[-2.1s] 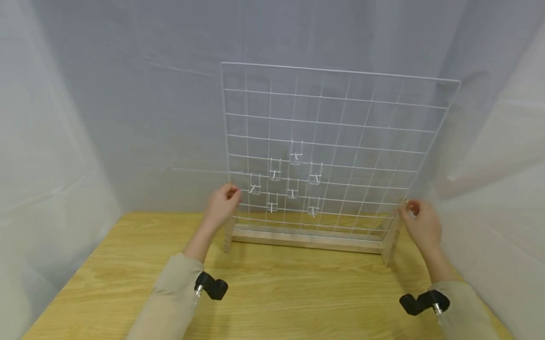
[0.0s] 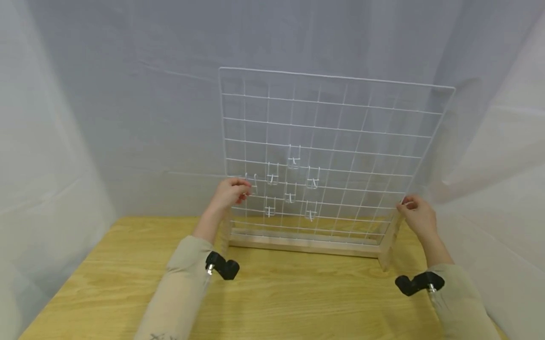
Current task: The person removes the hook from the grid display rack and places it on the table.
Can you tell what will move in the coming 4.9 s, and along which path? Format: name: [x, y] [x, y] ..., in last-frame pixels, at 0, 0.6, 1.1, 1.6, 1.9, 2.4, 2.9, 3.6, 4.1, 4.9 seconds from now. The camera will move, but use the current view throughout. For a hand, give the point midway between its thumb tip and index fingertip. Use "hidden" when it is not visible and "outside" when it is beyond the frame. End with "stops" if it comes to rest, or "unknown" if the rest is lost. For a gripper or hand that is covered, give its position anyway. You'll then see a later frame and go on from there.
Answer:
white wire hook: [250, 186] [249, 190] [249, 206] [259, 230] [266, 241] [279, 256] [291, 271] [303, 279] stops
left hand: [243, 187] [239, 194] [237, 208] [246, 231] [252, 241] [265, 256] [276, 269] [290, 274] [292, 277] [289, 279]

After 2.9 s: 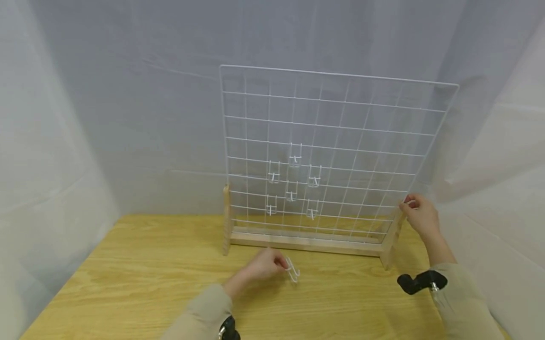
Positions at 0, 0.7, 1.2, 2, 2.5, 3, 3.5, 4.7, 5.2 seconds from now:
white wire hook: [292, 269] [304, 277] [308, 280] [304, 281] stops
left hand: [278, 267] [291, 273] [294, 276] [291, 278] [276, 267] [260, 252] [253, 240] [264, 209] [268, 210]

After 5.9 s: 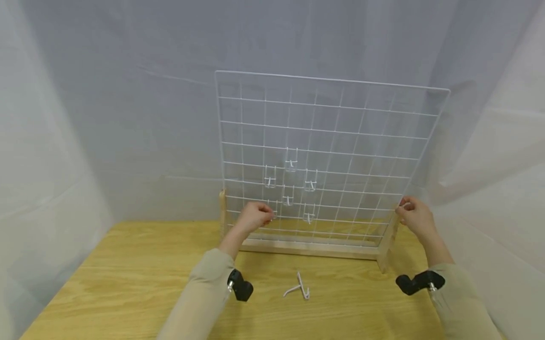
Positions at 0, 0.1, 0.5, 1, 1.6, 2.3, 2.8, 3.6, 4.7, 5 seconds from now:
white wire hook: [272, 211] [273, 211] [273, 209] [275, 210] [271, 214] [269, 229] [270, 239] [271, 255] [274, 280] [275, 282]
left hand: [267, 214] [267, 214] [266, 214] [266, 214] [261, 221] [257, 233] [258, 242] [256, 256] [259, 277] [260, 278]

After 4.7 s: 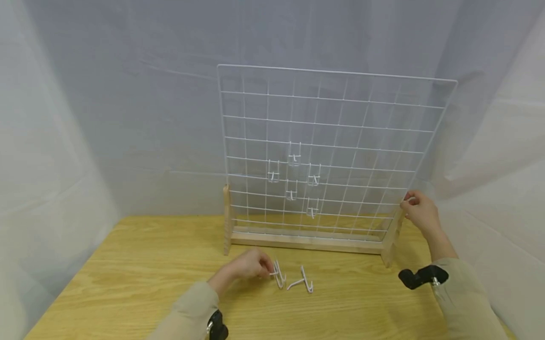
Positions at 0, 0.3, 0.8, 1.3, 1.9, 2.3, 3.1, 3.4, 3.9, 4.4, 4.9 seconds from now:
left hand: [263, 271] [264, 273] [263, 276] [262, 277] [260, 255] [256, 241] [254, 220] [254, 213] [257, 201] [256, 188] [259, 177]

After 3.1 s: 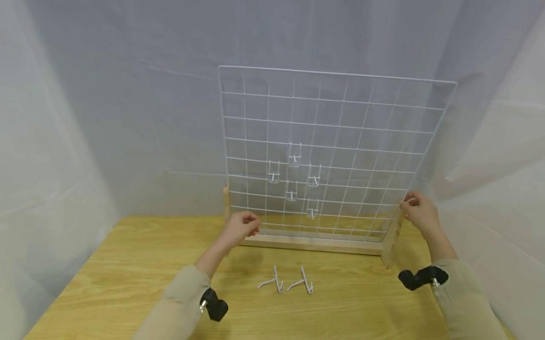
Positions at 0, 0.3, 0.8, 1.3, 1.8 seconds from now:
left hand: [254, 221] [254, 214] [258, 202] [256, 189] [260, 177]

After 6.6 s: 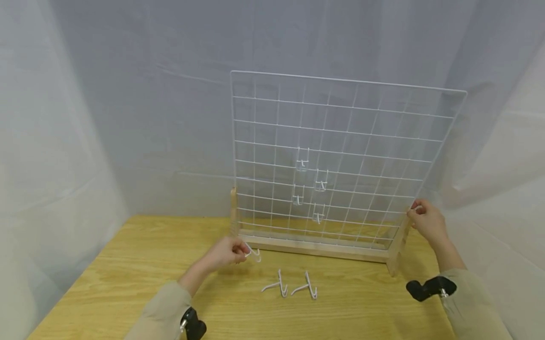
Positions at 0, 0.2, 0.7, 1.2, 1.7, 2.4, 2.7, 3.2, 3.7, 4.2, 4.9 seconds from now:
white wire hook: [253, 253] [251, 259] [252, 270] [254, 278] [255, 280] [251, 281] stops
left hand: [241, 254] [239, 259] [240, 268] [240, 276] [242, 278] [240, 279] [240, 275] [241, 255] [248, 238] [257, 223] [271, 209]

